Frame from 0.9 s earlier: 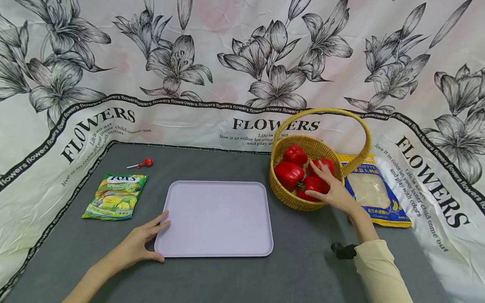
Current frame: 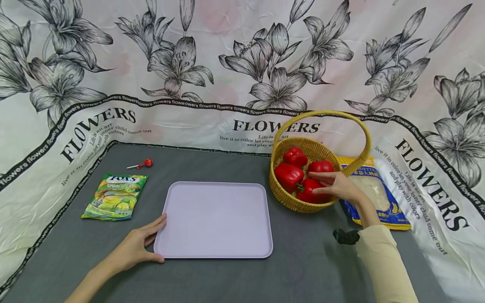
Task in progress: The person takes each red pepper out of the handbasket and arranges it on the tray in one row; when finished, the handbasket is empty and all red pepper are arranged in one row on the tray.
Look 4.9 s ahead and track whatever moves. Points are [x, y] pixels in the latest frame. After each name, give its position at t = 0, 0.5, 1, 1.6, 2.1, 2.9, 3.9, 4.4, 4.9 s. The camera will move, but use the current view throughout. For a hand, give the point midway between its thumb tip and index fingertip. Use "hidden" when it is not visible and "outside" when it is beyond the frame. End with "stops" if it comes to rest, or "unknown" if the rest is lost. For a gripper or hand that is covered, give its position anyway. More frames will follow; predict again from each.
red bell pepper: [312, 191] [310, 191] [310, 190] [315, 185] [316, 184] [291, 180] [229, 184] [211, 184] [197, 182]
left hand: [172, 239] [170, 239] [171, 239] [170, 239] [167, 251] stops
right hand: [314, 181] [310, 186] [315, 183] [323, 179] [325, 178] [301, 174] [241, 178] [222, 178] [209, 177]

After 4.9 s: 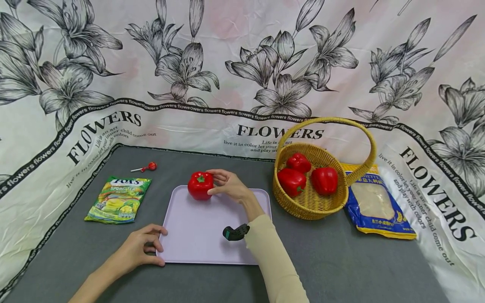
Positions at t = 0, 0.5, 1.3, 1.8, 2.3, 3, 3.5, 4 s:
red bell pepper: [201, 186] [192, 186] [183, 186] stops
right hand: [212, 181] [204, 181] [194, 181] [197, 178] [254, 177] [307, 183] [300, 182] [297, 184]

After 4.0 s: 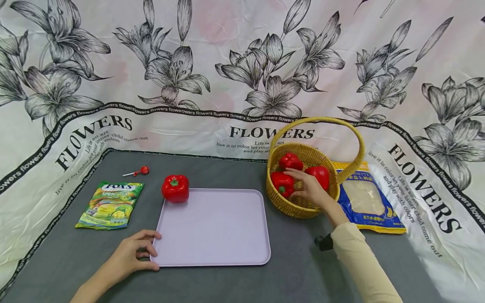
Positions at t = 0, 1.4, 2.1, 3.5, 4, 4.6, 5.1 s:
red bell pepper: [283, 183] [290, 179] [274, 175] [211, 188] [201, 189] stops
right hand: [290, 183] [298, 172] [283, 167] [219, 181] [210, 181] stops

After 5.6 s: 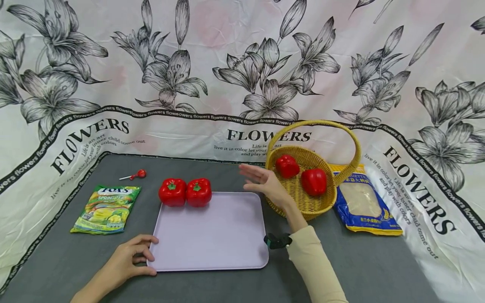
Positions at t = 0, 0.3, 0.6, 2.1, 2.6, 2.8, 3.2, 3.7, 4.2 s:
red bell pepper: [314, 182] [314, 182] [313, 182] [306, 186] [301, 191] [300, 192] [296, 188] [296, 187] [291, 183]
right hand: [247, 176] [283, 176] [318, 169] [313, 171] [306, 182] [305, 184] [303, 184] [303, 180] [297, 176]

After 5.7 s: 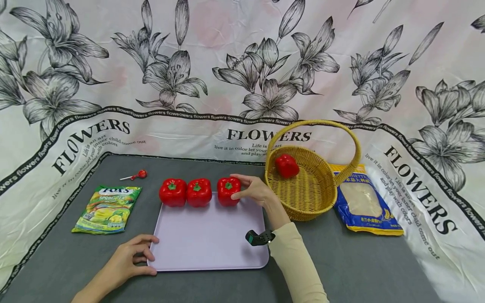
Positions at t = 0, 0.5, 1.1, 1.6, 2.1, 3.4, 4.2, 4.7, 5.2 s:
red bell pepper: [286, 166] [286, 166] [286, 166] [286, 166] [286, 166] [283, 168] [278, 171] [279, 175] [289, 178]
right hand: [236, 185] [230, 185] [230, 185] [247, 178] [299, 159] [295, 166] [287, 165] [288, 171] [296, 174]

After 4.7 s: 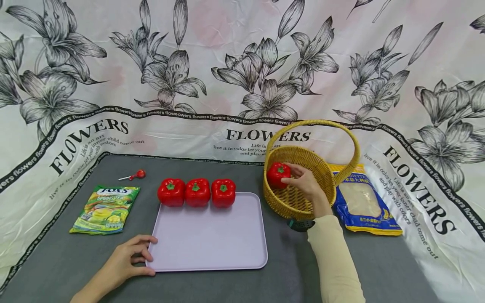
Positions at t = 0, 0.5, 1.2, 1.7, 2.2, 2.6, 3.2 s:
red bell pepper: [278, 175] [288, 178] [268, 184] [255, 190] [251, 190] [248, 193] [248, 194]
right hand: [287, 171] [295, 174] [277, 180] [262, 186] [256, 188] stops

